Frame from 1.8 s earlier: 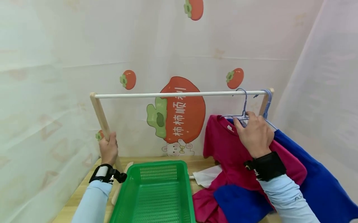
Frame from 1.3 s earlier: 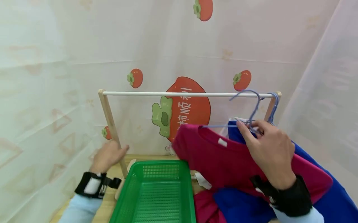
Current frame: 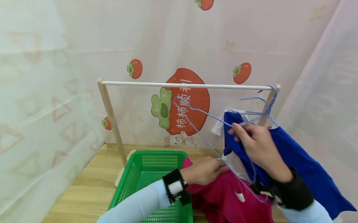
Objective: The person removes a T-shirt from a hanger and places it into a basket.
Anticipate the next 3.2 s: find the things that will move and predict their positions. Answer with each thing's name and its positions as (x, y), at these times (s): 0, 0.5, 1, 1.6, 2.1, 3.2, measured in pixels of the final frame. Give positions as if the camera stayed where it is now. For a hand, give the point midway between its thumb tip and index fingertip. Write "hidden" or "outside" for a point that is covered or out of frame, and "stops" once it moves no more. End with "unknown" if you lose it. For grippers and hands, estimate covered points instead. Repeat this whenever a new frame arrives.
magenta T-shirt: (229, 198) (236, 202) (230, 203) (220, 199) (216, 182) (154, 192)
blue wire hanger: (228, 136) (222, 111) (218, 119) stops
left hand: (224, 172) (230, 187) (213, 187) (213, 183) (210, 143) unknown
right hand: (231, 131) (218, 105) (216, 135) (229, 192) (221, 152) unknown

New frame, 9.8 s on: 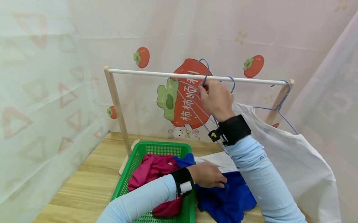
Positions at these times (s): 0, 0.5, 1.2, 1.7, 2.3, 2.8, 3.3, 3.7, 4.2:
blue T-shirt: (225, 195) (229, 193) (219, 196) (212, 178) (172, 173) stops
white T-shirt: (280, 158) (280, 158) (280, 158) (280, 158) (280, 158) (280, 158) (264, 156) (264, 163) (242, 182)
blue wire hanger: (200, 99) (203, 111) stops
blue wire hanger: (277, 118) (277, 118) (277, 118) (277, 118) (277, 118) (277, 118) (271, 112) (286, 123) (279, 182)
left hand: (221, 187) (217, 181) (214, 181) (210, 156) (135, 132) (124, 104) (120, 106) stops
right hand: (196, 89) (204, 101) (223, 189) (215, 157) (186, 163) (281, 115) (273, 109) (291, 123) (281, 181)

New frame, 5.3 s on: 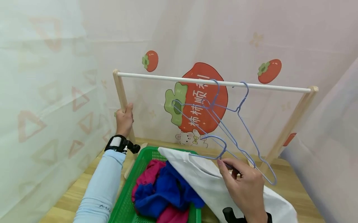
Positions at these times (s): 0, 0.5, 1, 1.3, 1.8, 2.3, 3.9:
white T-shirt: (224, 189) (220, 186) (229, 191) (239, 192) (219, 196) (220, 204) (225, 199)
blue wire hanger: (218, 164) (219, 162) (229, 165) (252, 169) (223, 156) (194, 110) (189, 114)
left hand: (128, 109) (161, 132) (189, 159) (176, 161) (208, 170) (227, 193) unknown
right hand: (218, 164) (217, 163) (228, 165) (251, 165) (221, 153) (190, 106) (221, 204)

